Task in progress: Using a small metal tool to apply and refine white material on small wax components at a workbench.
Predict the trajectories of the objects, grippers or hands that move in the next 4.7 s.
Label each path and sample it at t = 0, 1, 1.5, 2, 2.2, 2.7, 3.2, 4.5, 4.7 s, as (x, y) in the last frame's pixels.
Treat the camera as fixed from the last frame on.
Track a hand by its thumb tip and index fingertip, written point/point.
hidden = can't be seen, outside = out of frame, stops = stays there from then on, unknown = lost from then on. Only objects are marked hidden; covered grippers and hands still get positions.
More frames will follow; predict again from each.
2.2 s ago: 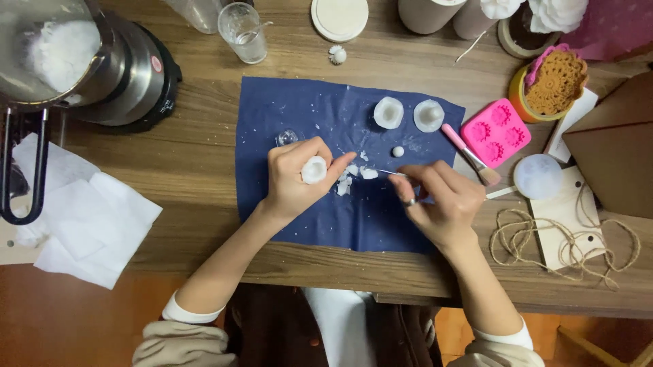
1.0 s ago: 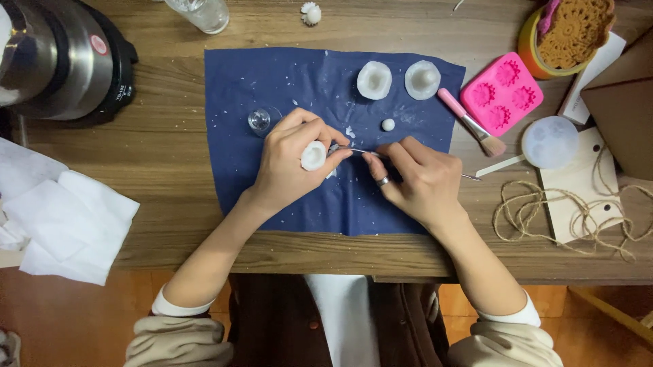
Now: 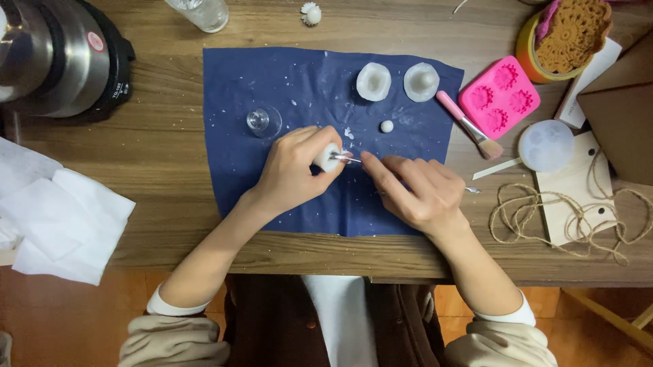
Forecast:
small white cup-shaped wax piece: (328, 157) (325, 170) (320, 162) (324, 170) (326, 171) (323, 173) (323, 172) (327, 180) (326, 180)
thin metal sculpting tool: (357, 161) (347, 175) (353, 175) (354, 170) (350, 170) (346, 177) (346, 178) (347, 183) (347, 183)
left hand: (343, 155)/(334, 156) (346, 147)/(326, 161) (345, 149)/(326, 156) (342, 161)/(327, 170) (341, 161)/(332, 170) (344, 145)/(325, 164) (345, 149)/(324, 164) (343, 148)/(333, 170) (342, 149)/(330, 169)
right hand: (389, 171)/(366, 154) (360, 179)/(351, 173) (363, 180)/(359, 174) (377, 179)/(360, 164) (368, 175)/(359, 165) (362, 182)/(355, 173) (356, 181)/(351, 177) (358, 187)/(350, 179) (355, 188)/(349, 183)

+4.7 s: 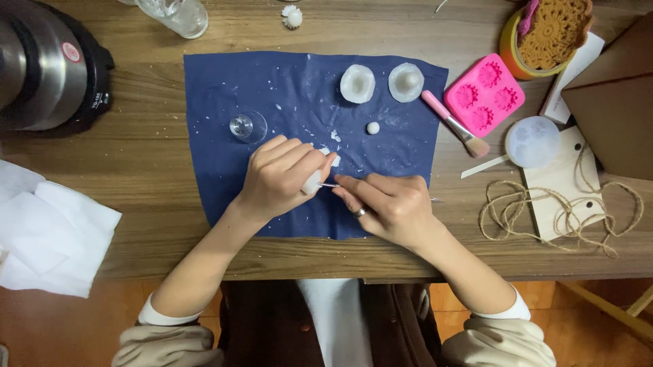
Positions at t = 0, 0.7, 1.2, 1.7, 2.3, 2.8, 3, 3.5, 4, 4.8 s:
small white cup-shaped wax piece: (312, 182) (277, 159) (288, 163) (293, 164) (294, 164) (297, 164) (293, 162) (303, 172) (316, 174) (315, 178)
thin metal sculpting tool: (334, 186) (355, 177) (357, 163) (359, 159) (357, 159) (357, 156) (357, 156) (351, 171) (343, 170) (337, 181)
left hand: (328, 151)/(316, 172) (324, 150)/(318, 157) (334, 160)/(337, 158) (335, 157)/(338, 153) (335, 154)/(338, 151) (337, 154)/(338, 150) (334, 149)/(337, 146) (336, 160)/(331, 162) (332, 165)/(327, 166) (329, 153)/(318, 167)
right hand: (342, 190)/(336, 185) (354, 178)/(362, 177) (360, 164)/(369, 164) (364, 161)/(369, 161) (364, 160)/(366, 159) (370, 160)/(364, 155) (369, 159)/(365, 154) (366, 172)/(359, 165) (362, 172)/(354, 164) (352, 185)/(347, 177)

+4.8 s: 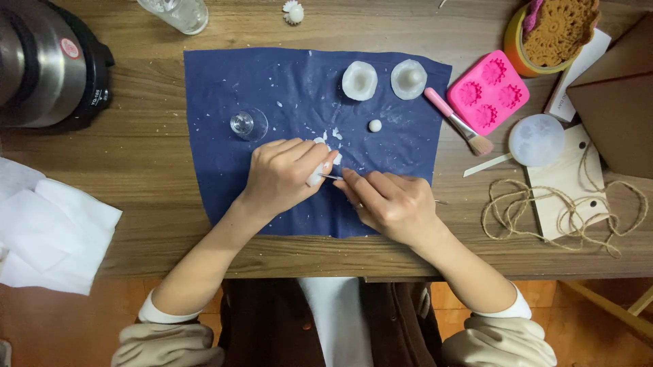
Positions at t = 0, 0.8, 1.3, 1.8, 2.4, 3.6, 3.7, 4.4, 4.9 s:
left hand: (329, 151)/(319, 164) (334, 158)/(318, 167) (331, 148)/(317, 162) (330, 149)/(317, 157) (331, 154)/(315, 166) (335, 159)/(321, 166) (334, 157)/(319, 167) (331, 148)/(315, 162) (331, 167)/(319, 175)

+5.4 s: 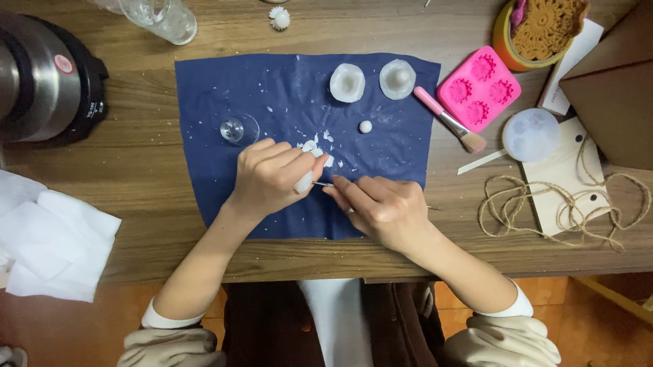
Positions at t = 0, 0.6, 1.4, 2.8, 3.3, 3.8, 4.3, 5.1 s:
small white cup-shaped wax piece: (303, 182) (307, 183) (307, 181) (273, 172) (275, 172) (275, 171) (278, 172) (297, 182)
thin metal sculpting tool: (328, 185) (326, 184) (329, 181) (345, 169) (349, 165) (351, 164) (354, 163) (341, 182)
left hand: (323, 154)/(305, 171) (326, 156)/(306, 170) (319, 156)/(308, 171) (323, 166)/(327, 158) (322, 161)/(327, 157) (323, 160)/(327, 152) (323, 160)/(324, 157) (323, 161)/(326, 163)
right hand: (339, 187)/(338, 181) (335, 188)/(335, 183) (341, 188)/(341, 178) (351, 171)/(355, 163) (357, 167)/(359, 161) (359, 165)/(359, 160) (360, 163)/(361, 160) (350, 181)/(350, 174)

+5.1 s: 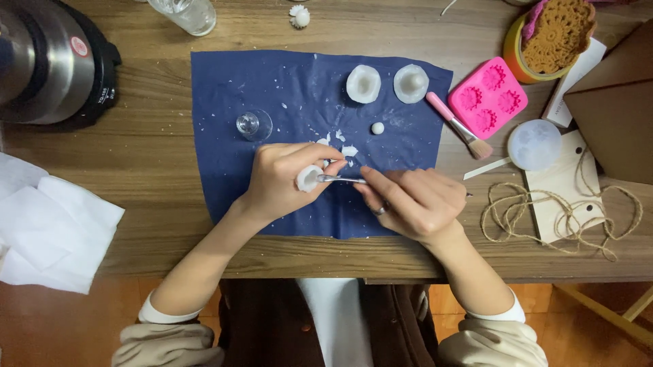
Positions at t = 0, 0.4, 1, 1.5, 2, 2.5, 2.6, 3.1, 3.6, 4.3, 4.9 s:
thin metal sculpting tool: (356, 180) (347, 177) (346, 181) (343, 173) (349, 168) (342, 176) (339, 179) (350, 174) (344, 179) (354, 181) (343, 178)
left hand: (337, 159)/(340, 161) (336, 159)/(319, 168) (333, 153)/(313, 164) (338, 154)/(320, 160) (328, 158)/(324, 161) (338, 154)/(319, 165) (333, 151)/(319, 162) (339, 164)/(326, 168) (338, 155)/(321, 165) (342, 160)/(319, 171) (341, 159)/(320, 173)
right hand: (366, 179)/(364, 172) (369, 184)/(356, 169) (354, 187)/(353, 175) (362, 182)/(356, 167) (364, 175)/(362, 162) (354, 185)/(354, 175) (348, 188)/(351, 178) (358, 178)/(359, 171) (356, 186)/(356, 175) (356, 185)/(360, 180) (364, 187)/(351, 169)

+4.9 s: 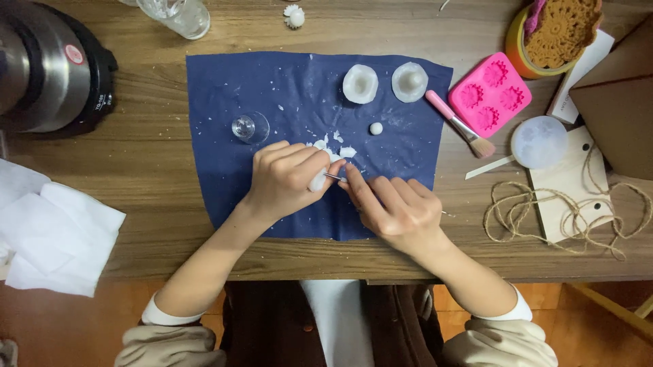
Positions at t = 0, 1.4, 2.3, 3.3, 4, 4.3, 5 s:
small white cup-shaped wax piece: (318, 180) (318, 182) (309, 179) (319, 191) (273, 159) (284, 169) (290, 176)
thin metal sculpting tool: (341, 179) (340, 181) (350, 188) (339, 190) (357, 184) (360, 173) (367, 169)
left hand: (339, 160)/(318, 174) (339, 162)/(321, 177) (337, 161)/(316, 174) (334, 162)/(322, 178) (328, 156)/(321, 164) (337, 167)/(341, 156) (341, 165)/(341, 158)
right hand: (362, 189)/(349, 170) (361, 191)/(351, 175) (356, 193)/(358, 186) (345, 195)/(346, 189) (362, 187)/(364, 178) (368, 176)/(371, 165) (374, 170)/(373, 167)

